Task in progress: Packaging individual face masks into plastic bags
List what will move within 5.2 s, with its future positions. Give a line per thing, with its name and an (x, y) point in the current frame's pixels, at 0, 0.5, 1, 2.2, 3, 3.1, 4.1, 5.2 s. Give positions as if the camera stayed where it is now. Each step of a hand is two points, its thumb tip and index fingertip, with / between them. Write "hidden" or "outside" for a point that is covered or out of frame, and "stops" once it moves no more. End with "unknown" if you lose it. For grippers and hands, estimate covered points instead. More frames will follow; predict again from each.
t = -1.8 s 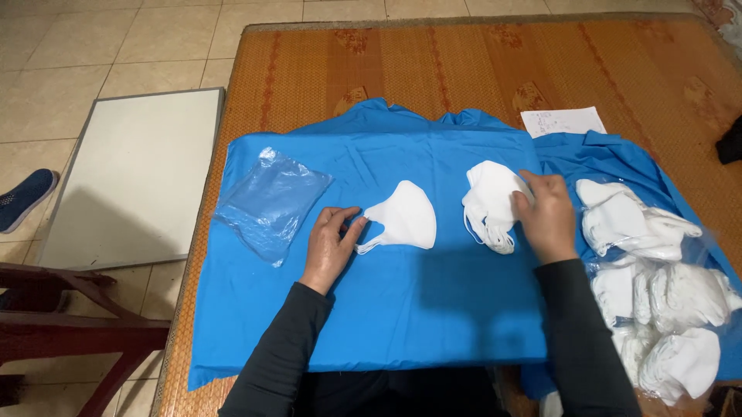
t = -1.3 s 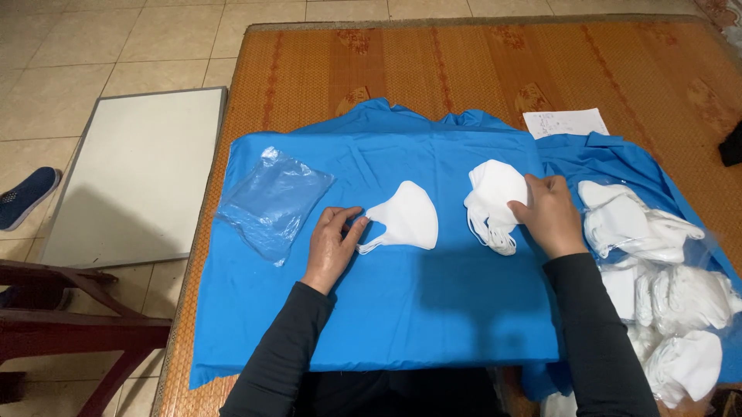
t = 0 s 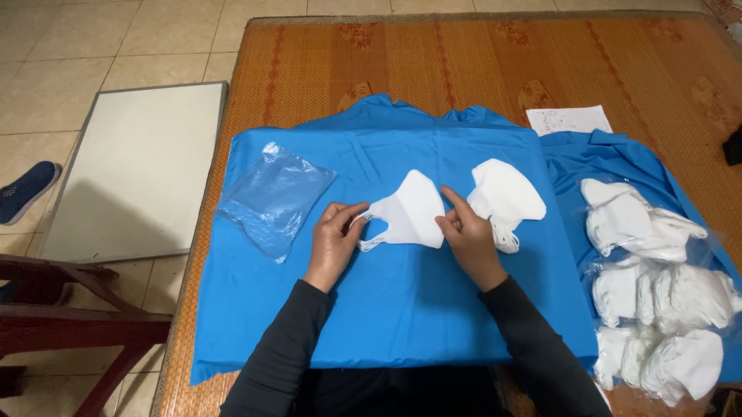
white face mask: (508, 192) (508, 192) (508, 192) (502, 188) (497, 184) (487, 184) (408, 213) (411, 214)
right hand: (441, 217)/(445, 189) (435, 221)/(427, 208) (491, 196)/(496, 197) (528, 194)/(530, 174) (523, 188)/(527, 184) (515, 188)/(517, 183) (437, 220)/(430, 203) (521, 204)/(543, 174)

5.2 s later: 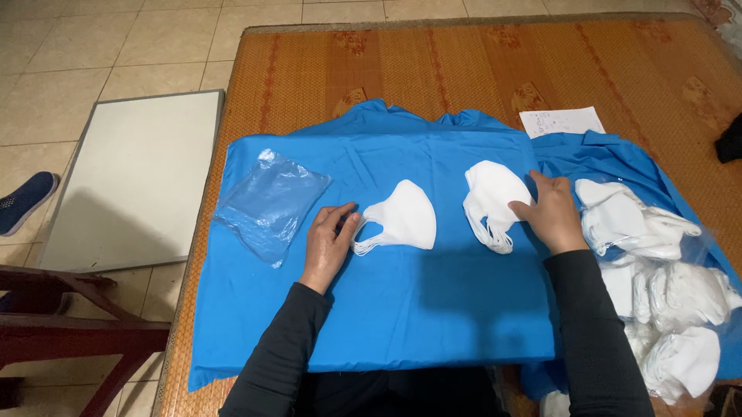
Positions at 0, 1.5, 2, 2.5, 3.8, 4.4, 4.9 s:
white face mask: (499, 192) (410, 207) (405, 214) stops
left hand: (357, 215)/(353, 206) (366, 228)/(351, 190) (358, 227)/(362, 212) (356, 228)/(362, 214) (354, 210)/(356, 205) stops
right hand: (515, 204)/(535, 174) (440, 218)/(441, 192) (430, 219)/(424, 199) (433, 223)/(422, 213) (510, 210)/(527, 180) (514, 204)/(523, 177) (521, 195)/(525, 191)

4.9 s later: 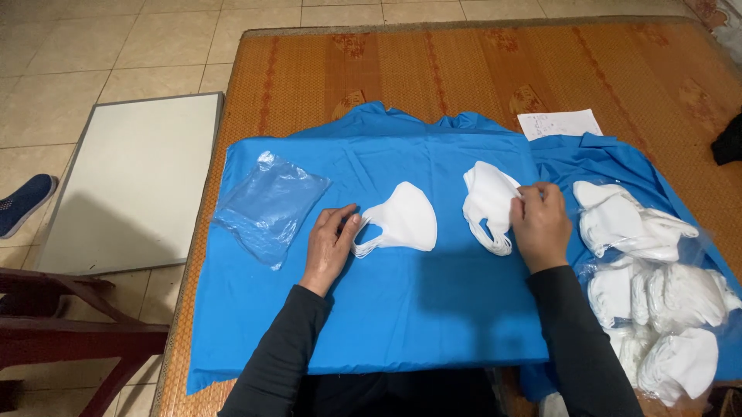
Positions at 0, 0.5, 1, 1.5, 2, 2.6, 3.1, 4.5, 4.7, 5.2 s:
white face mask: (493, 192) (414, 207) (406, 212) (402, 217) (406, 217) (406, 217) (406, 217) hidden hidden hidden
white face mask: hidden (500, 193) (500, 193) (500, 193) (500, 193) (497, 194) (494, 194) (405, 215) stops
left hand: (357, 214)/(354, 207) (377, 239)/(350, 187) (359, 226)/(361, 210) (356, 233)/(364, 217) (363, 226)/(356, 209) (358, 217)/(354, 208) (360, 218)/(353, 207) (362, 233)/(361, 214) (357, 232)/(362, 217) (364, 227)/(354, 208)
right hand: (520, 197)/(523, 193) (451, 219)/(448, 201) (438, 219)/(437, 199) (431, 225)/(423, 213) (484, 204)/(483, 191) (509, 210)/(525, 181) (520, 198)/(523, 193) (432, 223)/(429, 203) (429, 222)/(424, 204) (454, 214)/(452, 201)

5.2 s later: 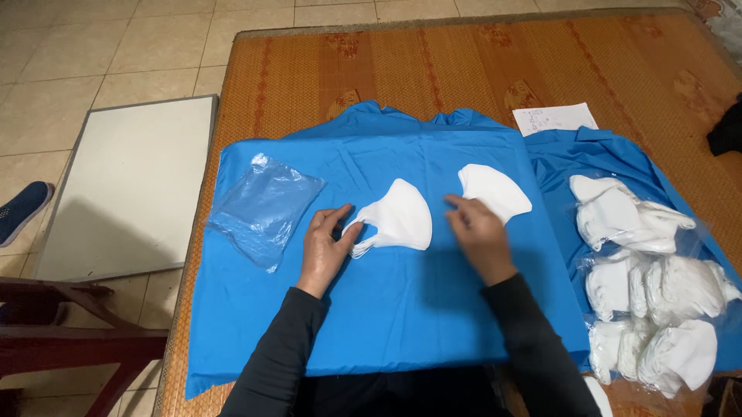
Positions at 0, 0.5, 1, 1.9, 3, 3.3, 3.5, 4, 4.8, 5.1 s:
white face mask: (496, 191) (496, 191) (489, 191) (400, 205) (401, 215) stops
white face mask: hidden hidden hidden (493, 193) (493, 193) (493, 193) (493, 193) (493, 193) (488, 194) (433, 207)
left hand: (359, 227)/(348, 209) (355, 219)/(348, 208) (355, 218)/(348, 207) (356, 223)/(347, 195) (352, 232)/(358, 216) (360, 226)/(354, 206) (355, 219)/(348, 205) (356, 219)/(351, 206) (358, 222)/(350, 206) (371, 240)/(368, 201)
right hand: (449, 213)/(447, 199) (503, 204)/(521, 172) (505, 206)/(518, 179) (428, 219)/(428, 191) (427, 224)/(418, 213) (451, 213)/(449, 195) (503, 198)/(505, 175) (505, 203)/(517, 173) (511, 196)/(515, 191) (459, 210)/(461, 204)

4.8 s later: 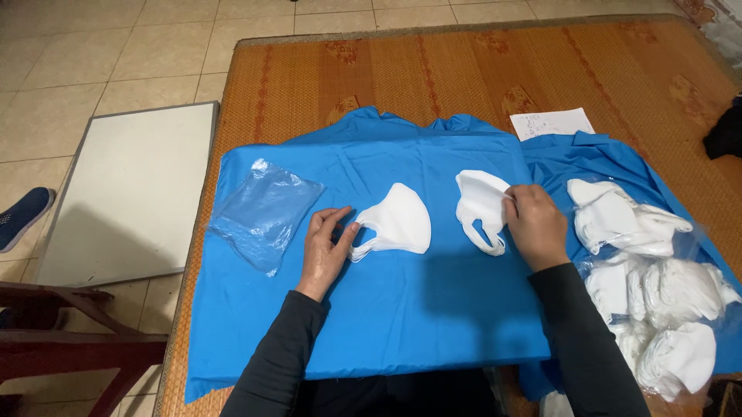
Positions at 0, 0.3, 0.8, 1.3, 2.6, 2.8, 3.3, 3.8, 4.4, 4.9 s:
white face mask: (485, 197) (430, 210) (400, 209) (397, 218) (401, 218) (401, 218) (401, 218) hidden hidden hidden
white face mask: hidden (489, 195) (489, 195) (489, 195) (489, 195) (485, 196) (483, 197) (400, 210) (398, 213) (397, 217)
left hand: (356, 225)/(349, 209) (369, 243)/(367, 205) (351, 227)/(350, 205) (355, 236)/(357, 217) (362, 229)/(356, 212) (362, 229)/(355, 211) (362, 228)/(352, 209) (367, 248)/(353, 198) (354, 230)/(355, 213) (352, 235)/(357, 219)
right hand: (508, 200)/(512, 194) (456, 213)/(458, 207) (428, 218)/(432, 192) (425, 226)/(421, 209) (501, 207)/(516, 177) (501, 210)/(514, 179) (509, 197)/(513, 194) (429, 223)/(427, 206) (427, 221)/(426, 198) (423, 223)/(416, 212)

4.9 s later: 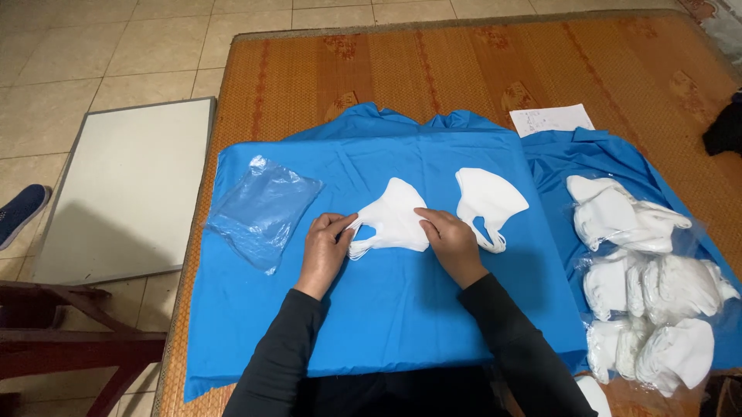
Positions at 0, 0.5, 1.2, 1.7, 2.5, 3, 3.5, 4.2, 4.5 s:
white face mask: (492, 197) (492, 197) (492, 197) (486, 193) (399, 206) (401, 207) (397, 214) stops
left hand: (351, 232)/(356, 217) (361, 229)/(352, 210) (356, 220)/(350, 209) (355, 218)/(348, 208) (370, 243)/(348, 194) (349, 223)/(351, 205) (354, 232)/(355, 213) (353, 233)/(355, 211) (356, 226)/(352, 209)
right hand: (423, 221)/(416, 209) (441, 216)/(441, 197) (497, 207)/(512, 175) (498, 208)/(515, 179) (432, 218)/(430, 194) (430, 215)/(431, 191) (424, 219)/(417, 202) (442, 214)/(436, 200) (501, 202)/(515, 174)

